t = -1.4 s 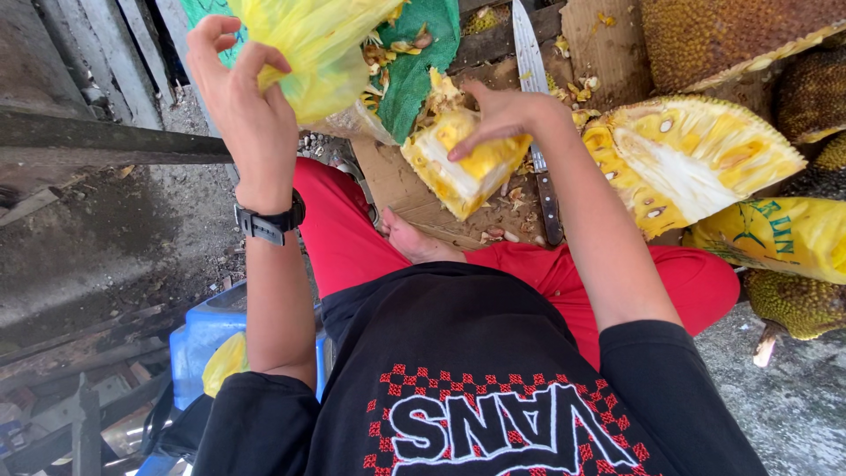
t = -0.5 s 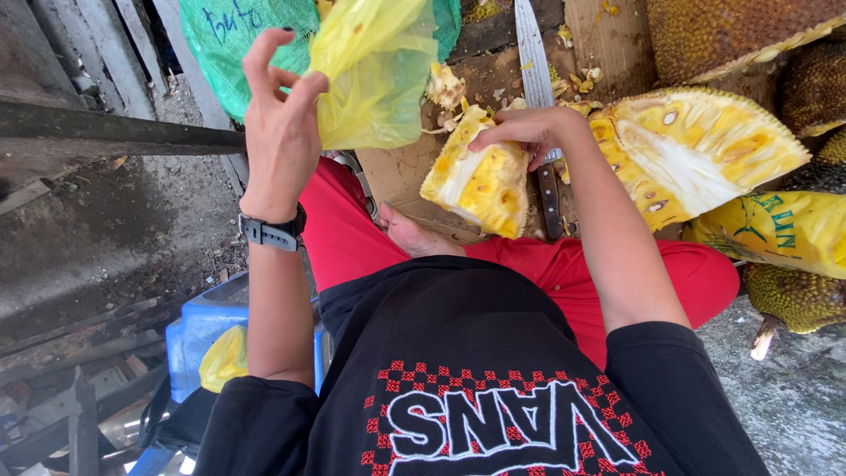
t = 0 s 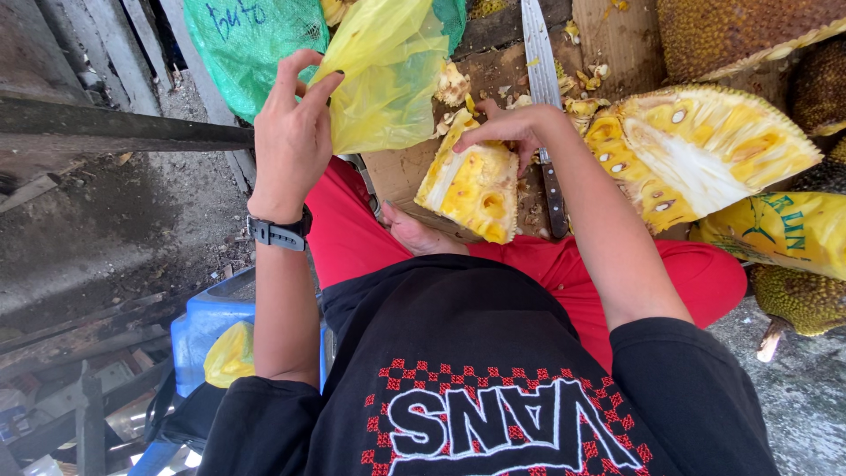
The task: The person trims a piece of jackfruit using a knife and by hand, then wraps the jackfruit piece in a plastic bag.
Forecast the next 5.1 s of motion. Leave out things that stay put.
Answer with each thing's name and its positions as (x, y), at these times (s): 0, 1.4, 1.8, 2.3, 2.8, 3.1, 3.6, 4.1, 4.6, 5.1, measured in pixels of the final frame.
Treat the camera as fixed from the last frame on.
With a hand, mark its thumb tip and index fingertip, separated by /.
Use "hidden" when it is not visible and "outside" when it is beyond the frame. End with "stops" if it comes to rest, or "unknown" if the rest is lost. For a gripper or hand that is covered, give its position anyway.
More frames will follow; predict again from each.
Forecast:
small cut jackfruit chunk: (471, 181) (550, 104) (456, 141) (506, 180) (481, 144) (493, 135) (504, 175) (522, 149) (518, 149) (507, 180)
translucent yellow plastic bag: (381, 77) (434, 87) (476, 121) (614, 142) (539, 107) (536, 115) (541, 149) (544, 147) (536, 147) (529, 154)
left hand: (320, 107)/(335, 78) (415, 147)/(394, 69) (572, 204)/(633, 140) (653, 79)/outside (667, 234)/(733, 216) (676, 207)/(715, 148) outside (422, 146)/(459, 159) (453, 139)/(454, 142) (421, 140)/(472, 155)
right hand: (457, 151)/(488, 103) (598, 162)/(578, 120) (517, 203)/(500, 169) (579, 162)/(544, 125) (558, 174)/(525, 150) (570, 161)/(539, 134) (584, 167)/(556, 138) (578, 162)/(556, 135) (548, 185)/(532, 165) (580, 181)/(567, 144)

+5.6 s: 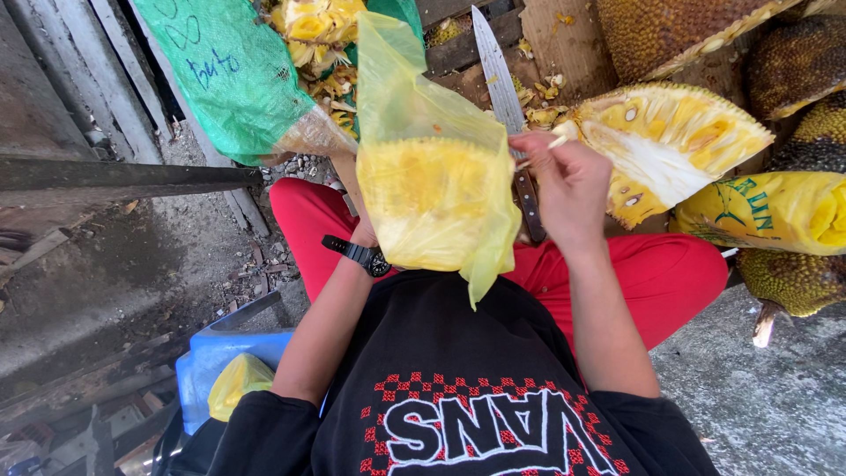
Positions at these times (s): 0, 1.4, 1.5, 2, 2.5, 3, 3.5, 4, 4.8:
small cut jackfruit chunk: (432, 201) (403, 205) (399, 210) (424, 203) (442, 213) (452, 222) (451, 233) (464, 226) (458, 168)
translucent yellow plastic bag: (430, 165) (414, 177) (410, 178) (412, 166) (442, 185) (446, 211) (445, 216) (449, 203) (433, 130)
left hand: (392, 167)/(423, 156) (379, 171)/(413, 161) (382, 168)/(411, 159) (384, 180)/(411, 168) (401, 191)/(422, 179) (406, 207)/(405, 179) (388, 184)/(402, 181) (397, 179)/(404, 172) (405, 151)/(357, 105)
right hand: (529, 144)/(520, 144) (530, 208)/(511, 202) (578, 171)/(572, 175) (501, 211)/(501, 194) (504, 253)/(521, 182) (485, 239)/(481, 200) (517, 223)/(487, 220) (510, 167)/(505, 186) (480, 100)/(488, 111)

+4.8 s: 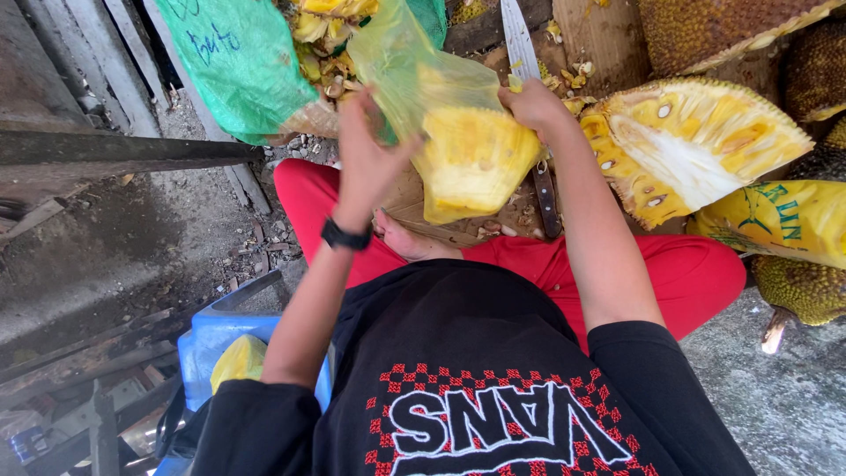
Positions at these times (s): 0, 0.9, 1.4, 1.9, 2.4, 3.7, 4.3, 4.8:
small cut jackfruit chunk: (473, 161) (419, 159) (396, 159) (396, 159) (396, 159) (380, 155) (385, 158) (392, 168)
translucent yellow plastic bag: (447, 119) (420, 120) (408, 131) (387, 129) (372, 128) (382, 132) (388, 138) (394, 143)
left hand: (419, 141)/(371, 91) (430, 166)/(402, 116) (413, 115)/(407, 95) (366, 54)/(355, 68) (301, 68)/(296, 70) (366, 128)/(368, 101) (369, 104)/(361, 92) (382, 161)/(405, 108)
right hand: (498, 90)/(505, 102) (451, 165)/(449, 158) (443, 154)/(451, 153) (420, 163)/(429, 158) (435, 152)/(442, 153) (413, 173)/(420, 146) (410, 156)/(419, 135) (406, 132)/(405, 122)

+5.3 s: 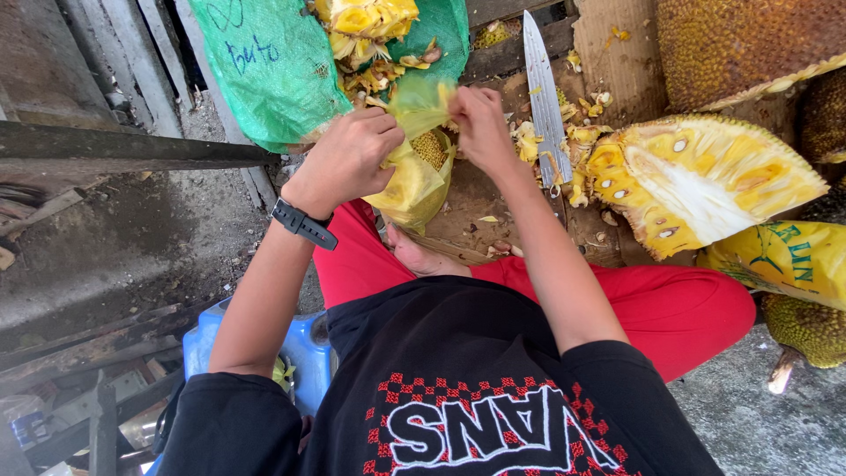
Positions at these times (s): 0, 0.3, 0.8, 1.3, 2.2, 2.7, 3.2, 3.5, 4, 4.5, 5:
small cut jackfruit chunk: (415, 178) (422, 183) (439, 205) (424, 209) (477, 204) (495, 209) (494, 213) (488, 227) (489, 229) (540, 189) (581, 197)
translucent yellow plastic bag: (414, 156) (426, 162) (438, 187) (424, 207) (493, 186) (503, 170) (487, 171) (484, 193) (467, 194) (624, 185) (658, 218)
left hand: (389, 171)/(385, 151) (406, 168)/(415, 154) (470, 198)/(483, 192) (512, 168)/(523, 154) (415, 147)/(409, 127) (449, 127)/(451, 129) (441, 176)/(455, 152) (465, 256)/(439, 206) (444, 222)/(439, 192) (462, 197)/(437, 168) (468, 194)/(473, 195)
right hand: (457, 116)/(452, 114) (472, 169)/(463, 155) (467, 183)/(463, 165) (454, 189)/(470, 151) (524, 182)/(508, 162) (562, 180)/(544, 172) (512, 169)/(508, 146) (503, 194)/(498, 161) (493, 209)/(499, 175) (567, 210)/(548, 159) (566, 250)/(555, 196)

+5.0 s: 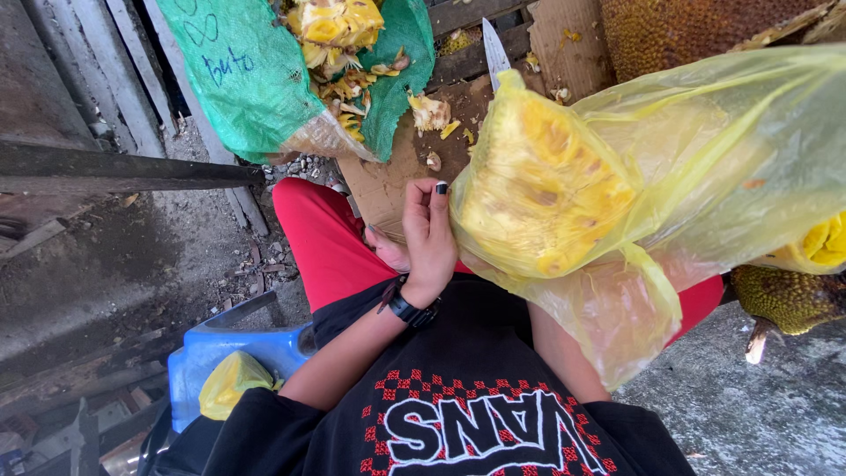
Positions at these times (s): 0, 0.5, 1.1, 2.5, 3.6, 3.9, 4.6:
small cut jackfruit chunk: (542, 178) (549, 191) (596, 141) (395, 201) (388, 218) (376, 217) (392, 199)
translucent yellow plastic bag: (621, 198) (610, 232) (602, 201) (437, 224) (426, 236) (425, 236) (436, 209)
left hand: (443, 192)/(448, 192) (428, 172)/(432, 163) (462, 222)/(479, 227) (369, 185)/(402, 166) (365, 197)/(395, 179) (367, 198)/(398, 182) (378, 197)/(406, 183)
right hand: (538, 235)/(525, 187) (541, 248)/(533, 200) (531, 243)/(526, 197) (508, 211)/(493, 178) (451, 184)/(475, 192) (486, 168)/(507, 149) (584, 135)/(588, 119)

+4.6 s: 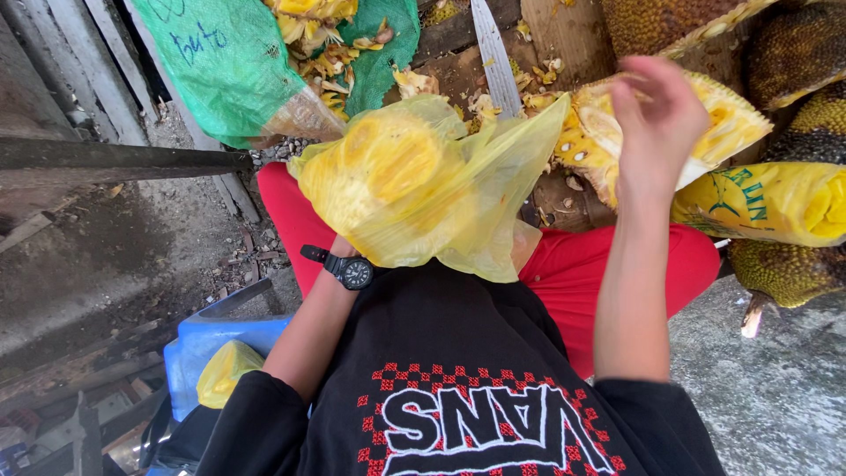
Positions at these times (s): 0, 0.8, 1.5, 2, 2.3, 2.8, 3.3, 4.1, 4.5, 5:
small cut jackfruit chunk: (383, 178) (383, 201) (393, 215) (434, 249) (427, 245) (433, 249) (429, 248) stops
translucent yellow plastic bag: (430, 188) (416, 197) (395, 215) (430, 247) (417, 235) (420, 240) (419, 240) (421, 225) stops
left hand: (368, 177)/(397, 162) (367, 177)/(394, 164) (364, 178)/(390, 168) (412, 260)/(426, 243) (434, 306)/(450, 256) (432, 301)/(437, 287) (430, 310)/(447, 280) (388, 264)/(391, 246) (389, 262)/(392, 250) (381, 258)/(381, 249)
right hand: (585, 101)/(589, 83) (528, 145)/(500, 116) (486, 229)/(481, 220) (487, 232)/(487, 226) (488, 223)/(491, 214) (495, 219)/(483, 219) (501, 226)/(489, 223) (503, 227)/(491, 221) (506, 230)/(486, 214) (489, 236)/(491, 228)

